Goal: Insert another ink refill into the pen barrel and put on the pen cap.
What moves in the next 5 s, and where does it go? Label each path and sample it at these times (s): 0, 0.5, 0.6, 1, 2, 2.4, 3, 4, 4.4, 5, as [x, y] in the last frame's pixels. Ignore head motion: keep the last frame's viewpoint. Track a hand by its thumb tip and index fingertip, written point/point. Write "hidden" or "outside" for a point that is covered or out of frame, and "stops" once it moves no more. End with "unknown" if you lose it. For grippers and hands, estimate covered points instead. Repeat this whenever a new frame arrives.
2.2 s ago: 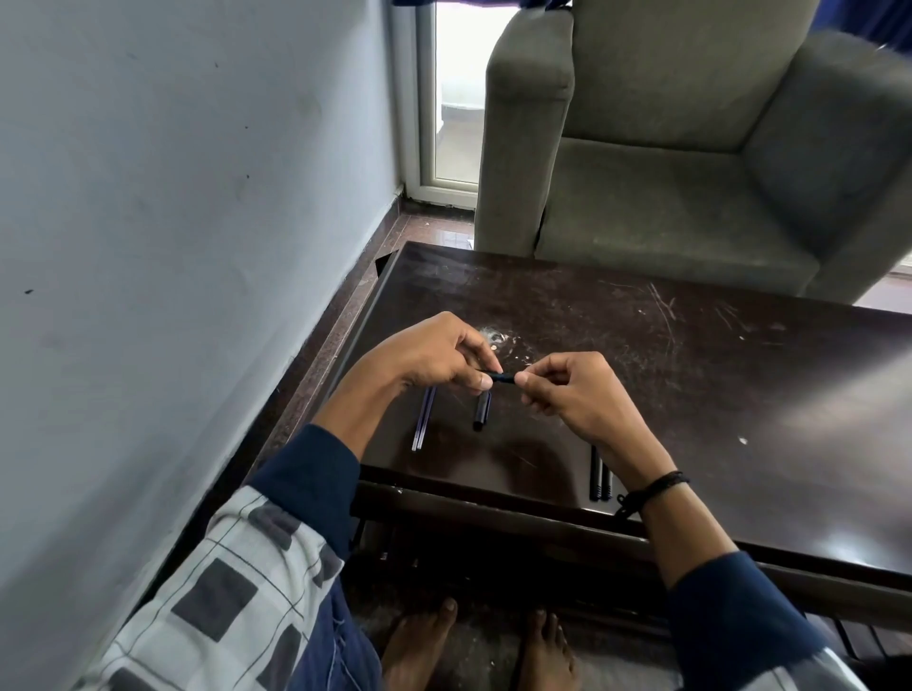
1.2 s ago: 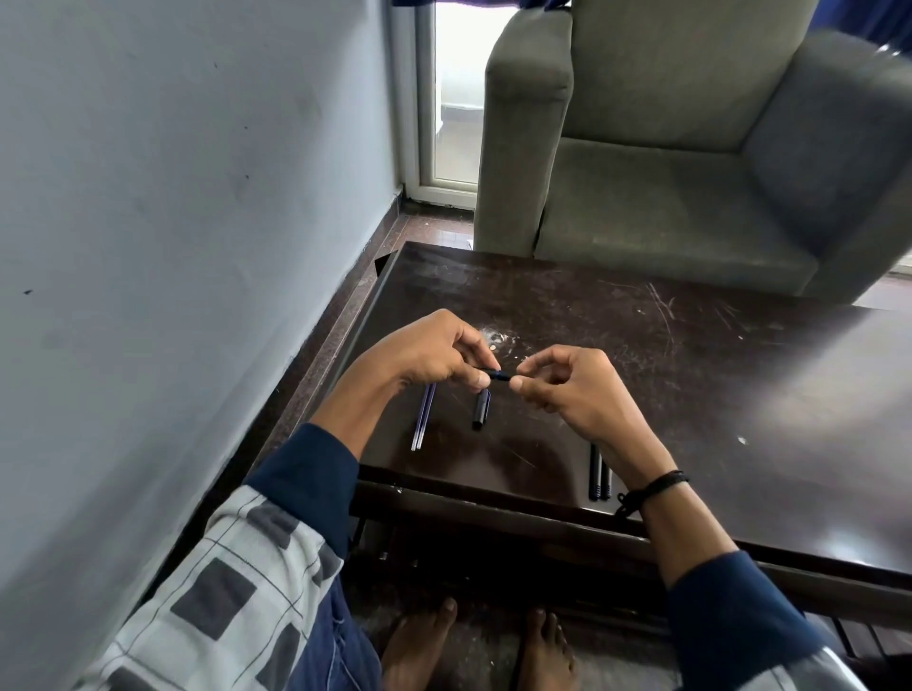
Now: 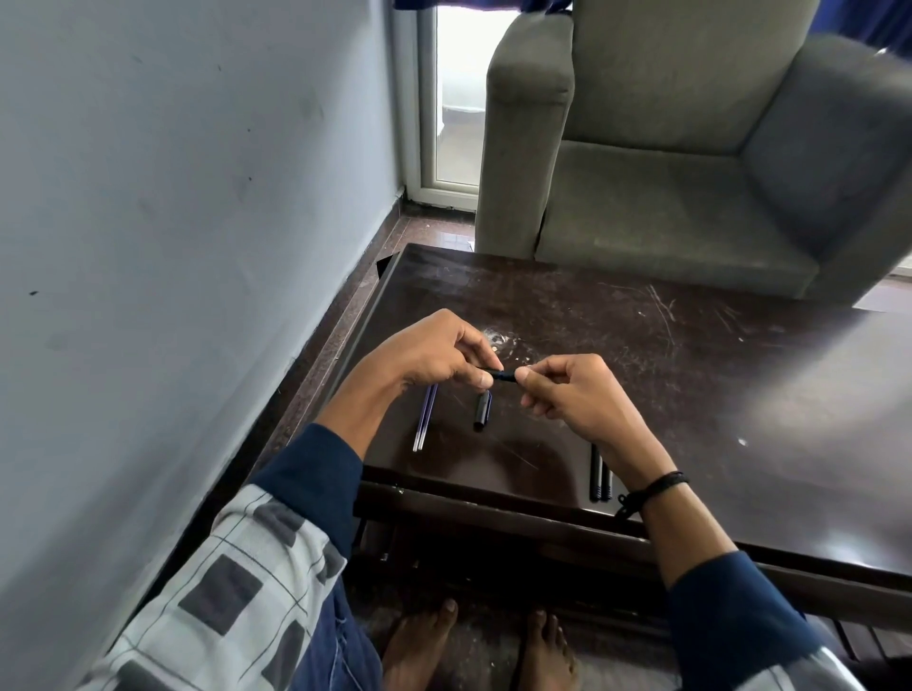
black pen with blue tip: [500, 375] [499, 376] [501, 376] [501, 377] [502, 375] [501, 373] [503, 369] [506, 335] [502, 330] [486, 325]
left hand: [484, 386]/[494, 373] [481, 389]/[492, 375] [486, 389]/[496, 375] [484, 390]/[494, 376] [485, 388]/[494, 373] [485, 385]/[495, 373] [499, 381]/[503, 362] [511, 322]/[514, 326] [507, 311]/[508, 318] [487, 306]/[489, 314]
right hand: [516, 374]/[519, 387] [512, 376]/[521, 386] [518, 369]/[522, 395] [516, 374]/[523, 393] [517, 369]/[522, 388] [515, 368]/[522, 397] [530, 377]/[522, 382] [540, 385]/[538, 374] [568, 396]/[561, 393] [521, 397]/[525, 389]

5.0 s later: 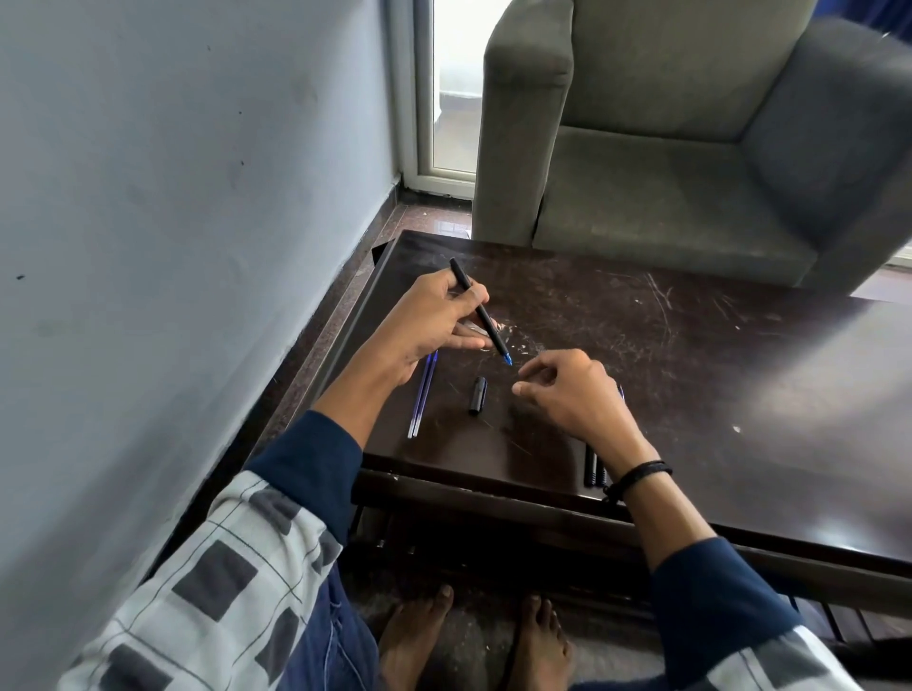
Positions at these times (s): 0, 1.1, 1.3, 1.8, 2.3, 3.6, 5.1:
black pen with blue tip: [482, 312] [485, 318] [485, 319] [502, 344] [504, 339] [501, 339] [467, 290]
left hand: [483, 292]/[484, 300] [490, 300]/[489, 308] [491, 300]/[491, 308] [512, 329]/[513, 333] [508, 334]/[510, 331] [503, 330]/[505, 327] [452, 262]/[462, 276]
right hand: [517, 385]/[521, 377] [529, 381]/[515, 374] [496, 383]/[507, 376] [504, 372]/[511, 355] [518, 368]/[512, 357] [521, 388]/[519, 370] [496, 402]/[473, 375]

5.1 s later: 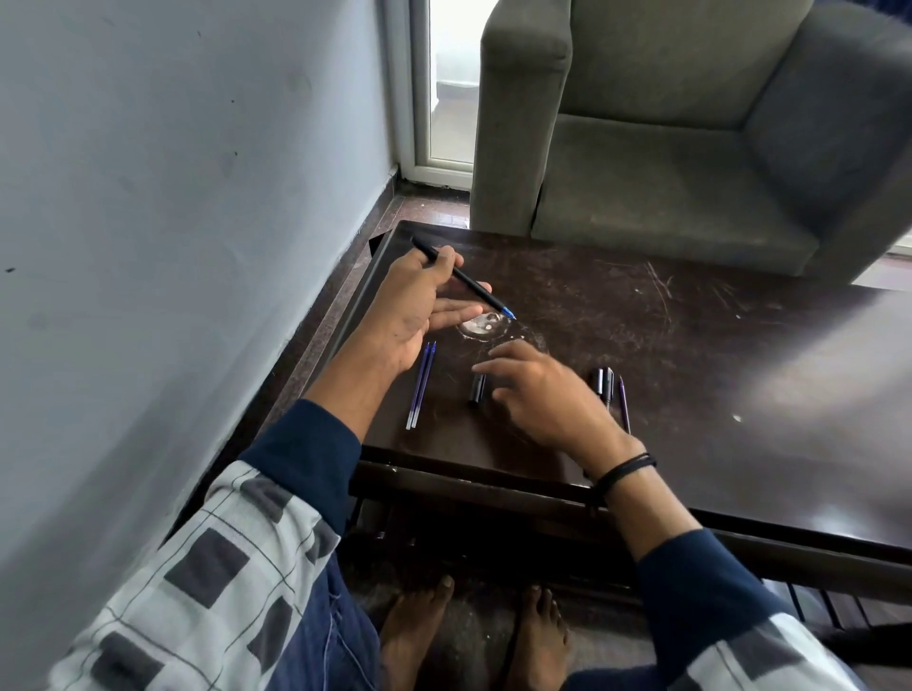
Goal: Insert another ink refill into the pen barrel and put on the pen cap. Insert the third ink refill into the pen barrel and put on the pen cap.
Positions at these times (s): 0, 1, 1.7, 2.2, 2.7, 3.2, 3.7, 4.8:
black pen with blue tip: [465, 279] [465, 280] [482, 290] [497, 302] [494, 297] [552, 300] [525, 302] [526, 320]
black pen cap: [477, 388] [517, 331] [516, 331] [519, 332] [518, 324] [592, 326] [563, 307] [566, 330]
left hand: [449, 251]/[460, 264] [455, 252]/[464, 267] [478, 266]/[485, 278] [499, 288]/[503, 294] [497, 281]/[502, 291] [420, 239]/[420, 237] [412, 230]/[415, 228] [443, 246]/[449, 247]
right hand: [495, 393]/[472, 366] [508, 335]/[516, 335] [508, 335]/[521, 335] [515, 336]/[525, 336] [514, 327]/[521, 325] [580, 324]/[584, 324] [554, 313]/[557, 308] [591, 376]/[597, 371]

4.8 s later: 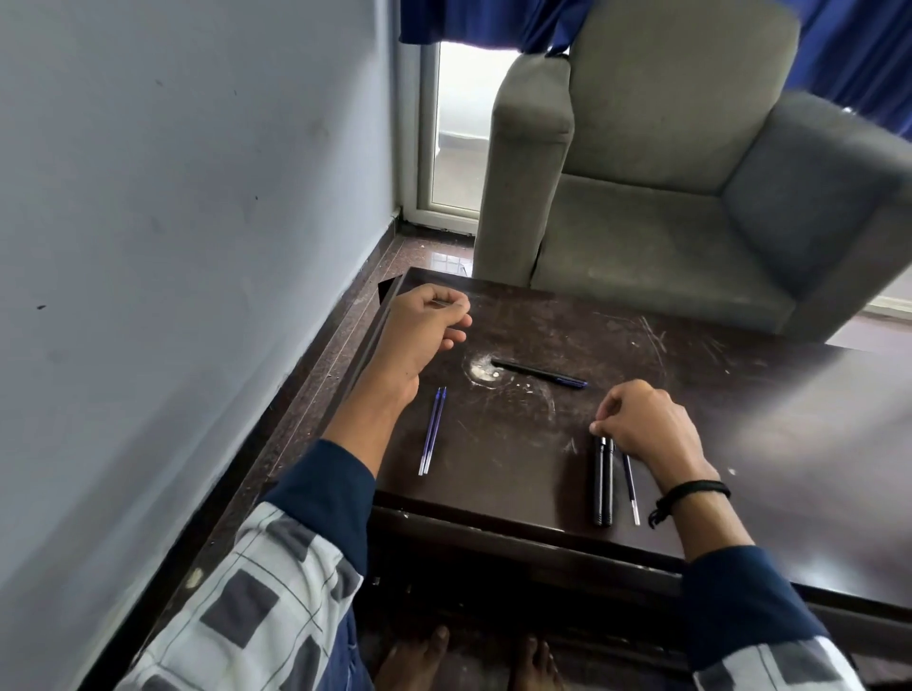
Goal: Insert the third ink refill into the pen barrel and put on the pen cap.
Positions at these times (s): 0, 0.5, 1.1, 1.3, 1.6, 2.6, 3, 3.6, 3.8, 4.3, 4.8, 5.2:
black pen barrel: [598, 479] [593, 498] [565, 454] [532, 445] [543, 439] [535, 408] [541, 408] [596, 430] [577, 423] [569, 414] [553, 386] [522, 387]
black pen cap: [600, 446] [572, 435] [541, 424] [508, 419] [514, 403] [498, 390] [496, 383] [475, 412] [485, 453] [473, 451] stops
blue pen tip cone: hidden hidden hidden hidden hidden hidden hidden [556, 376] [572, 371] [590, 373] [591, 376] hidden
left hand: [463, 302]/[468, 303] [468, 311]/[471, 313] [483, 322]/[486, 325] [489, 350]/[490, 346] [507, 379]/[496, 382] [492, 383]/[497, 373] [488, 375]/[496, 366] [477, 400]/[480, 383] [493, 437]/[498, 418] [512, 396]/[496, 405] [522, 379]/[525, 391] [535, 393]/[534, 384]
right hand: [595, 427]/[602, 423] [582, 465]/[570, 450] [562, 447]/[544, 421] [534, 455]/[521, 426] [527, 423]/[519, 407] [508, 397]/[509, 402] [506, 387]/[528, 414] [558, 394]/[561, 417] [557, 389]/[558, 404] [559, 384]/[562, 387] [561, 364]/[560, 374] [543, 385]/[539, 388]

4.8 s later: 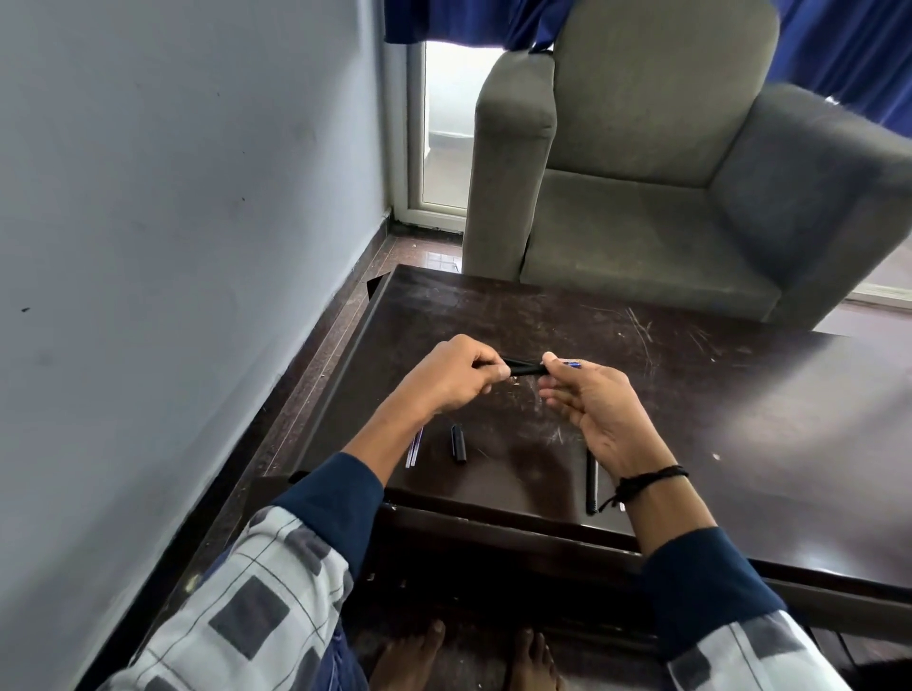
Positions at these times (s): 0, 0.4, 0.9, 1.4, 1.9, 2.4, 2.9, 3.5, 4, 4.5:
black pen barrel: [524, 370] [498, 373] [490, 376] [486, 369] stops
left hand: [505, 370]/[509, 382] [519, 383]/[518, 375] [510, 385]/[511, 385] [502, 376]/[507, 373] stops
right hand: [543, 354]/[543, 364] [526, 375]/[522, 379] [512, 392]/[515, 396] [512, 378]/[514, 384] [517, 376]/[516, 385] [517, 381]/[516, 389] [519, 378]/[519, 391] [513, 385]/[520, 383] [513, 375]/[519, 379] [514, 373]/[514, 384]

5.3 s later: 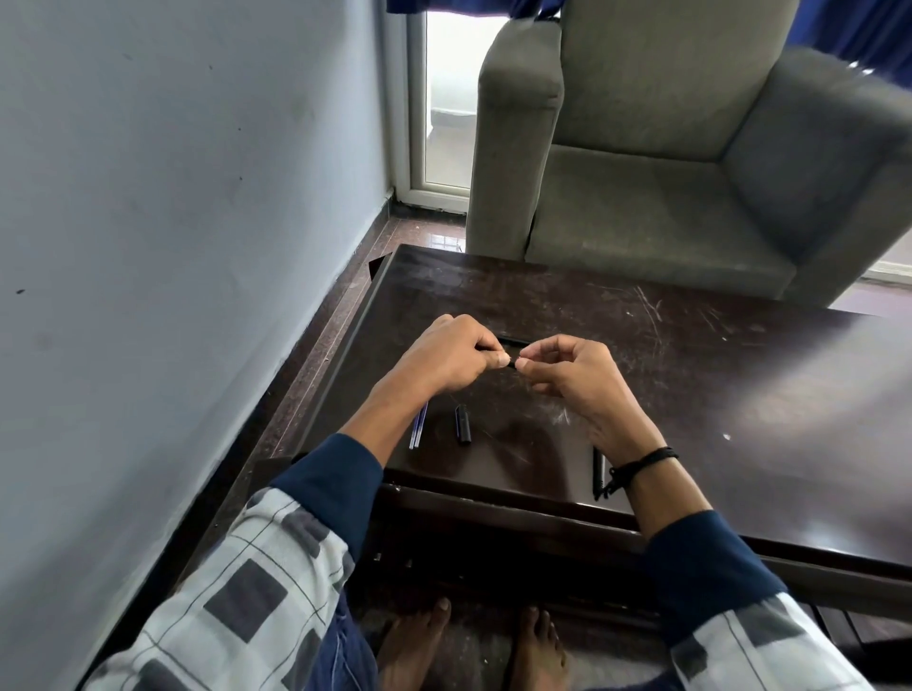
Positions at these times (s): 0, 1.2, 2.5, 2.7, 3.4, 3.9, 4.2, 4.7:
black pen barrel: [489, 352] [487, 352] [486, 353] [486, 353] [486, 348] [489, 350] [472, 343] [435, 328]
blue pen tip cone: hidden hidden hidden hidden hidden hidden [530, 361] [553, 359]
left hand: [506, 355]/[506, 356] [507, 358]/[504, 360] [508, 362]/[506, 365] [508, 365]/[509, 368] [506, 359]/[508, 365] [514, 356]/[510, 367] [497, 344]/[489, 358] [468, 313]/[460, 335]
right hand: [516, 363]/[522, 361] [512, 371]/[515, 366] [516, 369]/[518, 371] [515, 368]/[516, 369] [521, 370]/[518, 365] [524, 372]/[518, 364] [537, 368]/[534, 362] [561, 364]/[565, 355]

